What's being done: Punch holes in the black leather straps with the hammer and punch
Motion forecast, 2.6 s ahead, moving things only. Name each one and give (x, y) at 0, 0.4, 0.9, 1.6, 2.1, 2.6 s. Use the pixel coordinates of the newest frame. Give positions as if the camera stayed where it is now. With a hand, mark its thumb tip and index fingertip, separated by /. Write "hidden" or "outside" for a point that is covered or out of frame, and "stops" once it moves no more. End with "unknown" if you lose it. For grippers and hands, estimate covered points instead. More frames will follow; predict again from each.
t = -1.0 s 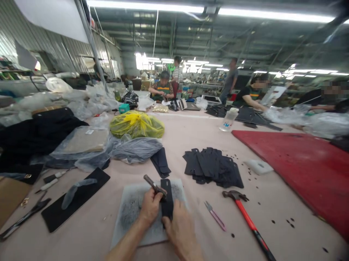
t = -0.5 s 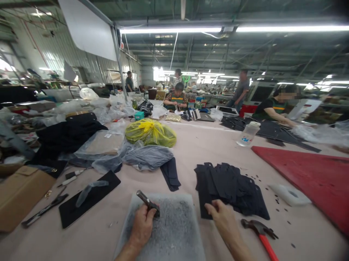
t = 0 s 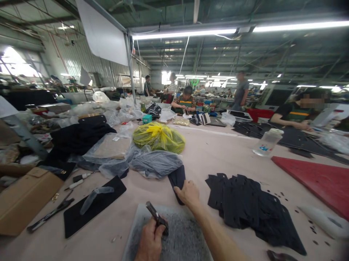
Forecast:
metal hole punch: (157, 217) (157, 217) (155, 216) (155, 214) (160, 219) (176, 220)
black leather strap: (181, 178) (182, 184) (198, 243) outside outside outside
left hand: (162, 224)/(167, 224) (162, 223)/(166, 223) (161, 223)/(165, 222) (161, 222)/(165, 220) (167, 228)/(171, 226) (180, 226)/(185, 226)
right hand: (178, 187)/(185, 184) (185, 186)/(189, 186) (217, 260)/outside (182, 222)/(178, 215) outside/(180, 248) outside/(183, 249)

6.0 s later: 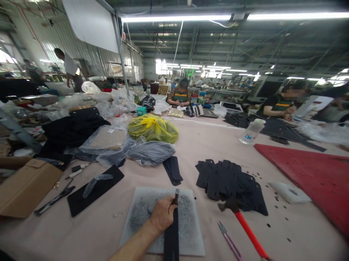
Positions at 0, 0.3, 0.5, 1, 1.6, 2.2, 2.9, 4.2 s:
metal hole punch: (176, 200) (175, 198) (174, 200) (161, 200) (163, 204) (162, 204) (164, 205) (169, 216)
black leather strap: (171, 233) (171, 233) (170, 238) (172, 234) (172, 234) (172, 234) (172, 207) (175, 205)
left hand: (173, 206)/(177, 207) (174, 206)/(178, 205) (174, 204)/(177, 204) (166, 208)/(170, 207) (165, 213)/(170, 212) (165, 213)/(170, 212) (169, 214)/(174, 212) (172, 220)/(177, 218)

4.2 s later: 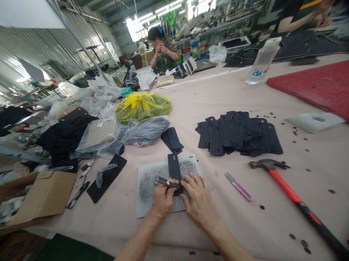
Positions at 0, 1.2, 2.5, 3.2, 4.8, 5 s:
metal hole punch: (170, 183) (176, 185) (176, 183) (150, 172) (160, 170) (160, 168)
red-handled claw hammer: (294, 197) (234, 185) hidden (262, 183) stops
left hand: (173, 186)/(178, 183) (174, 190)/(177, 191) (174, 189)/(178, 189) (160, 175)/(165, 173) (165, 175)/(170, 173) (164, 175)/(169, 172)
right hand: (186, 194)/(180, 183) (230, 194)/(236, 193) unknown

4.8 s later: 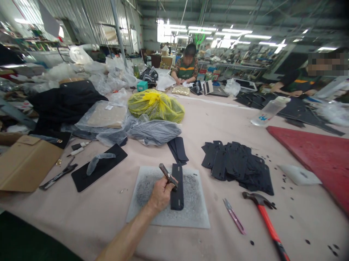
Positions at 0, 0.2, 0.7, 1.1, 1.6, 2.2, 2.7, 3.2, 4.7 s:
metal hole punch: (168, 176) (169, 175) (151, 172) (158, 172) (160, 172) (161, 172) (161, 172) (162, 172) (176, 179)
black leather strap: (177, 187) (177, 187) (181, 181) (233, 159) stops
black leather strap: (181, 149) (181, 149) (181, 149) (181, 149) (181, 147) (182, 152) (181, 152) (197, 154) (180, 213)
left hand: (173, 183)/(178, 182) (173, 183)/(177, 182) (161, 175)/(162, 175) (165, 176)/(167, 177) (166, 176)/(169, 176) (166, 176)/(169, 177) (166, 177)/(168, 177) (166, 177)/(168, 177) (182, 182)/(186, 183)

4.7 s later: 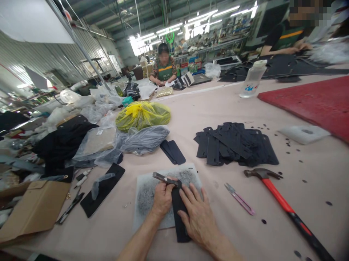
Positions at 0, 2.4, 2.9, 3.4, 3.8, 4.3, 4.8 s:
metal hole punch: (167, 181) (177, 180) (177, 180) (175, 180) (173, 179) (171, 177) (165, 174)
red-handled claw hammer: (282, 203) hidden hidden hidden (277, 190) (288, 202) (288, 202)
pink thread snips: (240, 199) (240, 199) (240, 199) (240, 199) (240, 199) (256, 177) (276, 187)

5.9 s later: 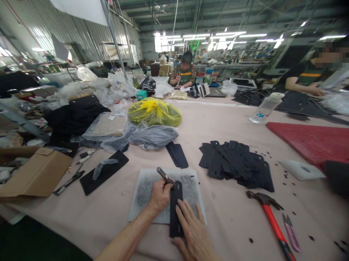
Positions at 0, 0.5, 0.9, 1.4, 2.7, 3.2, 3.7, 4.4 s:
metal hole punch: (166, 178) (167, 182) (171, 184) (172, 185) (176, 186) (180, 190) stops
red-handled claw hammer: (274, 223) (274, 223) (274, 223) (274, 223) (274, 223) (251, 216) (217, 206) hidden
black leather strap: (176, 209) (177, 180) stops
left hand: (171, 184)/(175, 183) (171, 188)/(176, 186) (174, 189)/(179, 188) (176, 189)/(181, 188) (176, 193)/(181, 190) (176, 194)/(180, 195) stops
right hand: (178, 241)/(175, 207) (180, 199)/(178, 184) (186, 199)/(180, 186) (187, 200)/(181, 186) (235, 214)/(235, 201) unknown

